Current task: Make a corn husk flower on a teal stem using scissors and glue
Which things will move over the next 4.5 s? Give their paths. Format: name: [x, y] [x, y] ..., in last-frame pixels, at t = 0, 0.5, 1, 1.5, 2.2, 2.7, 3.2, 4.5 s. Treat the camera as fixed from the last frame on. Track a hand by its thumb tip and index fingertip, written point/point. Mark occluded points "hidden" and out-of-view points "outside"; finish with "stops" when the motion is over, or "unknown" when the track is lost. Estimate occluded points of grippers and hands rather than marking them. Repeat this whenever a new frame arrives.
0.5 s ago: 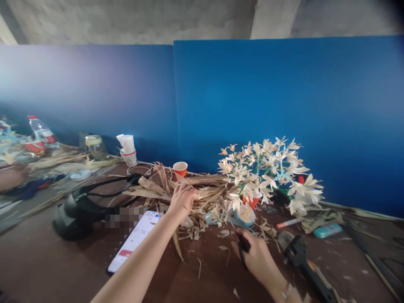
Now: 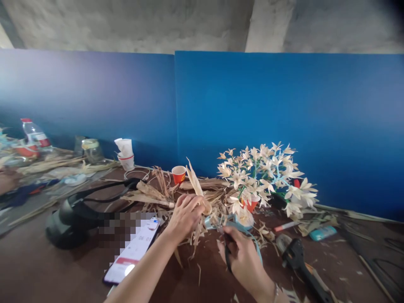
black-handled scissors: [228, 246] [210, 197] [219, 212] [224, 236] [210, 223] [218, 224] [224, 226] [221, 251]
tapered corn husk piece: [196, 187] [203, 186] [209, 190] [181, 214] [179, 213] [188, 213] [200, 213] [200, 214]
pale corn husk strip: [194, 183] [203, 187] [195, 191] [198, 194] stops
left hand: [200, 211]/[206, 211] [202, 222]/[208, 223] [193, 214]/[202, 204] [201, 206]/[205, 206] [195, 211]/[196, 204] [203, 221]/[206, 213] [215, 220]/[216, 225] [211, 216]/[209, 222]
right hand: [223, 241]/[219, 233] [214, 204]/[211, 194] [222, 219]/[216, 207] [219, 238]/[217, 226] [199, 226]/[201, 233] [207, 223]/[209, 226] [215, 223]/[217, 229] [208, 250]/[214, 257]

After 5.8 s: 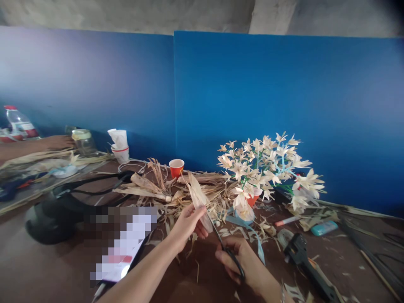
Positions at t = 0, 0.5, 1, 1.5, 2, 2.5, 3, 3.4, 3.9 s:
black-handled scissors: [224, 247] [224, 249] [225, 251] [226, 255] [224, 256] [225, 256] stops
right hand: [214, 251]/[219, 258] [216, 257]/[221, 261] [217, 260]/[221, 263] [216, 266]/[218, 265] [216, 264]/[216, 264] [216, 263]/[219, 265] [217, 262]/[221, 267] [218, 261]/[222, 266] [215, 260]/[222, 263]

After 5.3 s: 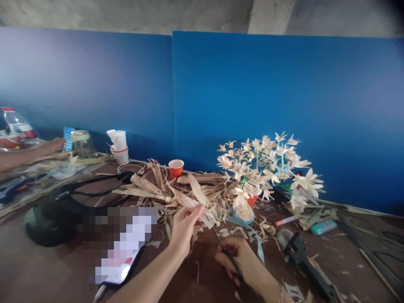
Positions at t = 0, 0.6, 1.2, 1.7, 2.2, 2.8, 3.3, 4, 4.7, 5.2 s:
tapered corn husk piece: [193, 205] [197, 201] [198, 202] [201, 206] [201, 205] [192, 202] [193, 208] [194, 207] stops
left hand: [203, 206]/[202, 210] [205, 208]/[204, 211] [206, 208]/[206, 212] [210, 213]/[209, 219] [210, 212]/[209, 218] [200, 203]/[199, 205] [203, 206]/[200, 208] [204, 208]/[203, 211] stops
right hand: [215, 256]/[219, 258] [222, 259]/[225, 262] [223, 262]/[227, 264] [222, 262]/[226, 264] [224, 261]/[227, 262] [223, 259]/[226, 258] [216, 253]/[220, 255] [216, 249]/[223, 253] [217, 252]/[224, 256] [216, 254]/[223, 257]

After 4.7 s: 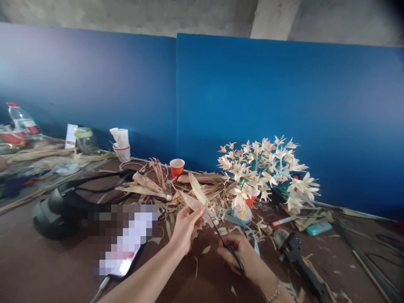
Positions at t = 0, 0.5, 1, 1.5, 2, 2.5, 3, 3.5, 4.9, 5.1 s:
black-handled scissors: [224, 242] [224, 244] [224, 248] [224, 250] [223, 253] [223, 252] [223, 251] stops
right hand: [215, 249]/[222, 253] [215, 251]/[221, 254] [215, 254]/[221, 258] [215, 259]/[220, 261] [215, 261]/[218, 262] [214, 260]/[218, 263] [215, 261]/[220, 262] [215, 260]/[220, 261] [214, 257]/[217, 259] [213, 255]/[217, 256]

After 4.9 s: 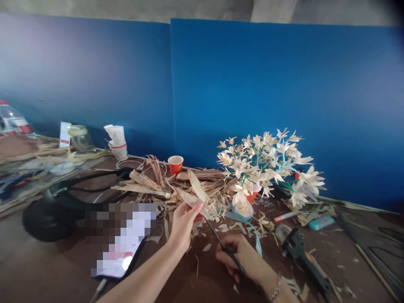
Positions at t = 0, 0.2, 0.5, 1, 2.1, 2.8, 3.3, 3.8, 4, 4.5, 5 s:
black-handled scissors: [223, 247] [224, 246] [224, 246] [224, 246] [202, 222] [212, 236] [216, 240] [216, 240] [217, 240] [216, 241] [218, 238]
tapered corn husk piece: [193, 202] [193, 202] [193, 203] [192, 203] [182, 202] [186, 197] [197, 202] [198, 204] [198, 205] [197, 204] [199, 207]
left hand: [204, 203]/[201, 204] [204, 204]/[202, 206] [204, 204]/[202, 205] [203, 204]/[201, 205] [195, 199]/[192, 203] [198, 199]/[195, 203] [208, 205]/[206, 210] [207, 204]/[205, 209] [207, 204]/[205, 209] [206, 203]/[204, 208] [209, 206]/[206, 210]
right hand: [215, 255]/[218, 257] [214, 253]/[218, 254] [215, 251]/[219, 255] [212, 252]/[219, 256] [189, 223]/[193, 229] [199, 238]/[205, 242] [204, 241]/[208, 246] [206, 241]/[209, 248] [206, 240]/[209, 248] [205, 244]/[208, 248] [207, 238]/[211, 245]

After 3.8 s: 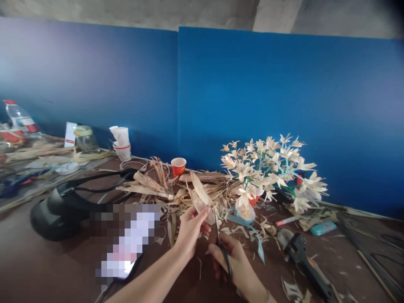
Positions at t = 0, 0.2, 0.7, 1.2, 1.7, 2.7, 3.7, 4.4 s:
black-handled scissors: [220, 243] [220, 244] [219, 244] [221, 241] [221, 243] [222, 243] [225, 247] [225, 250]
right hand: [210, 244]/[212, 251] [210, 243]/[212, 251] [208, 247]/[211, 251] [211, 241]/[214, 248] [211, 244]/[214, 251] [211, 245]/[216, 253] [215, 254]/[221, 257] [216, 259]/[219, 260]

